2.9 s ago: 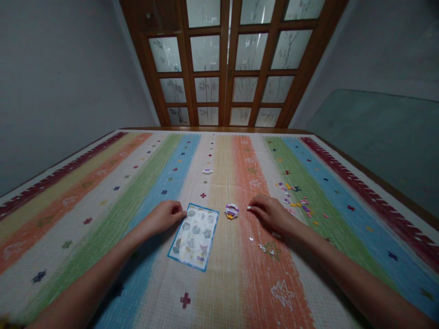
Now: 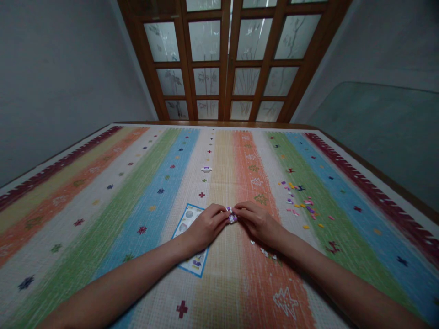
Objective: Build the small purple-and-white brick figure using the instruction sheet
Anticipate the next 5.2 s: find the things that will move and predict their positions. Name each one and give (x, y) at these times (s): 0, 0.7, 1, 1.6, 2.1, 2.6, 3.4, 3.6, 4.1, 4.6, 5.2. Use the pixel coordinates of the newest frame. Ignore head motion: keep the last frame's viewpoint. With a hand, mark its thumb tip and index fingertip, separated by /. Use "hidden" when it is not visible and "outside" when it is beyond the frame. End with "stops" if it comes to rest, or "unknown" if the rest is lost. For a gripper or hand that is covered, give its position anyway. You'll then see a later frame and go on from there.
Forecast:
bunch of tiny white bricks: (265, 251) (265, 251) (265, 251) (265, 251) (265, 251) (265, 251) (265, 251) (265, 251) (265, 251) (256, 245) (265, 248)
right hand: (239, 216)/(230, 215) (266, 214)/(262, 217) (277, 240)/(279, 242) (238, 213)/(235, 217) (237, 214)/(234, 218) (240, 218)/(233, 219) (255, 215)/(247, 207) (270, 222)/(261, 215) (266, 264)/(259, 235) (248, 247)/(254, 238) (281, 234)/(273, 228)

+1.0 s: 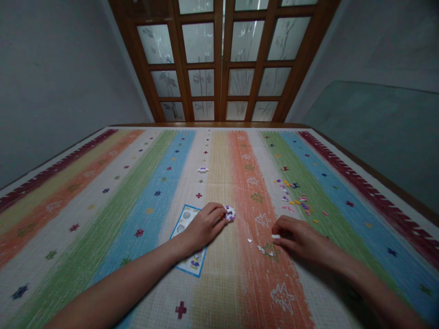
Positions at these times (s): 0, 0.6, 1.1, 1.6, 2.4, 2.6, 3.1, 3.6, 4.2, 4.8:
purple-and-white brick figure: (229, 214) (230, 214) (230, 213) (231, 213) (231, 214) (230, 213) (231, 215) (229, 214) (231, 215) (224, 226)
bunch of tiny white bricks: (261, 249) (261, 249) (261, 249) (261, 249) (261, 249) (261, 249) (261, 249) (253, 243) (262, 246) (254, 241)
left hand: (229, 221)/(230, 216) (230, 220)/(231, 215) (230, 219)/(230, 216) (229, 220)/(232, 216) (229, 220)/(233, 215) (231, 222)/(235, 214) (232, 223)/(234, 211) (228, 221)/(223, 217) (231, 225)/(238, 212) (229, 241)/(226, 222)
right hand: (273, 238)/(275, 239) (234, 212)/(232, 216) (234, 213)/(230, 217) (236, 217)/(230, 218) (251, 213)/(243, 206) (266, 220)/(257, 213) (263, 262)/(256, 233) (245, 245)/(251, 236) (276, 231)/(269, 225) (261, 248)/(251, 241)

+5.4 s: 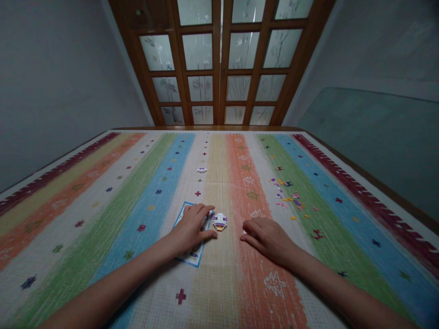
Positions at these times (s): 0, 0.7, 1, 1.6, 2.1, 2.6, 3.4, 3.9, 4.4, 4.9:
blue-bordered instruction sheet: (188, 233) (189, 234) (188, 225) (212, 215) (223, 216) (225, 218) stops
left hand: (215, 233)/(215, 212) (190, 213)/(186, 212) (186, 204)/(183, 207) (203, 186)/(200, 193) (201, 181)/(194, 202) (197, 184)/(190, 208) stops
right hand: (242, 236)/(246, 235) (233, 197)/(234, 201) (235, 195)/(237, 202) (234, 203)/(246, 222) (247, 201)/(255, 222) (249, 200)/(259, 222) (251, 200)/(262, 222) (250, 200)/(261, 223) stops

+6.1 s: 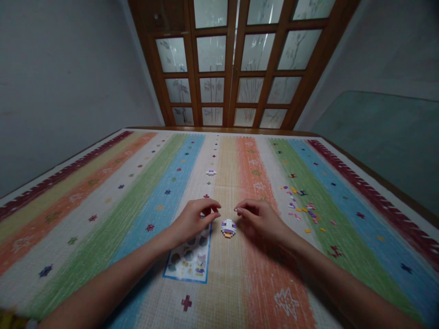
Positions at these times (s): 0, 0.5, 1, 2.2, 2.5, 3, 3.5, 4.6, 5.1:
blue-bordered instruction sheet: (189, 248) (189, 248) (189, 248) (189, 248) (191, 244) (217, 212) (227, 220) (231, 226) (228, 226)
tiny white brick: (235, 210) (225, 211) (224, 215) (231, 215) (238, 216) hidden hidden hidden hidden
left hand: (219, 214)/(220, 213) (225, 214)/(226, 215) (221, 215)/(224, 218) (204, 220)/(200, 209) (190, 219)/(185, 218) (207, 187)/(206, 192) (212, 183)/(209, 204) (212, 185)/(206, 211) (210, 185)/(205, 211)
right hand: (237, 210)/(236, 215) (223, 211)/(225, 218) (225, 213)/(223, 220) (233, 216)/(228, 217) (241, 216)/(237, 218) (244, 221)/(240, 223) (245, 222)/(238, 223) (244, 221)/(238, 220) (241, 207)/(236, 206)

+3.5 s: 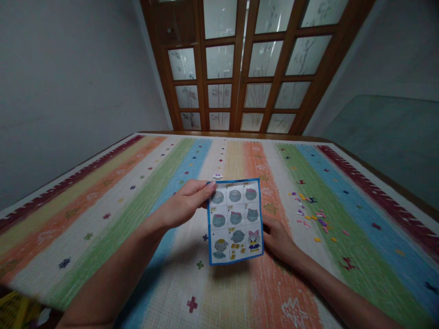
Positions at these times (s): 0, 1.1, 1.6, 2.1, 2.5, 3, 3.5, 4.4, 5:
blue-bordered instruction sheet: (235, 221) (239, 228) (236, 228) (229, 229) (191, 241) stops
left hand: (221, 186)/(218, 206) (221, 188)/(215, 213) (220, 188)/(214, 212) (215, 190)/(209, 213) (186, 210)/(179, 226) (224, 234)/(220, 227) (239, 238)/(231, 229) stops
right hand: (251, 226)/(245, 227) (250, 226)/(244, 225) (248, 212)/(242, 211) (245, 209)/(243, 209) (236, 211)/(234, 211) (230, 226)/(230, 228) (232, 227)/(231, 230) (234, 229)/(233, 227) (233, 219)/(233, 217)

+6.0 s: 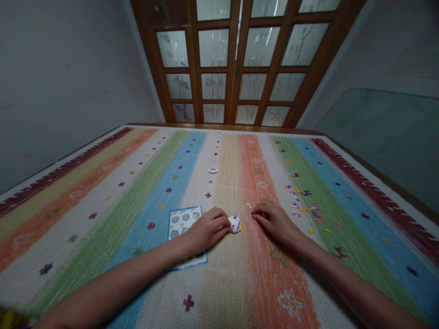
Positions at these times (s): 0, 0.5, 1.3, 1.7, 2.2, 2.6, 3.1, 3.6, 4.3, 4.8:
tiny white brick: (252, 215) hidden hidden hidden hidden hidden (244, 218) (241, 221) hidden hidden
left hand: (231, 228)/(232, 231) (237, 226)/(234, 227) (236, 225)/(238, 225) stops
right hand: (253, 214)/(251, 217) (254, 218)/(250, 222) (253, 219)/(250, 223) (241, 222)/(238, 225) (240, 224)/(238, 226) (241, 223)/(239, 226) (247, 220)/(240, 219) (244, 221)/(240, 223) stops

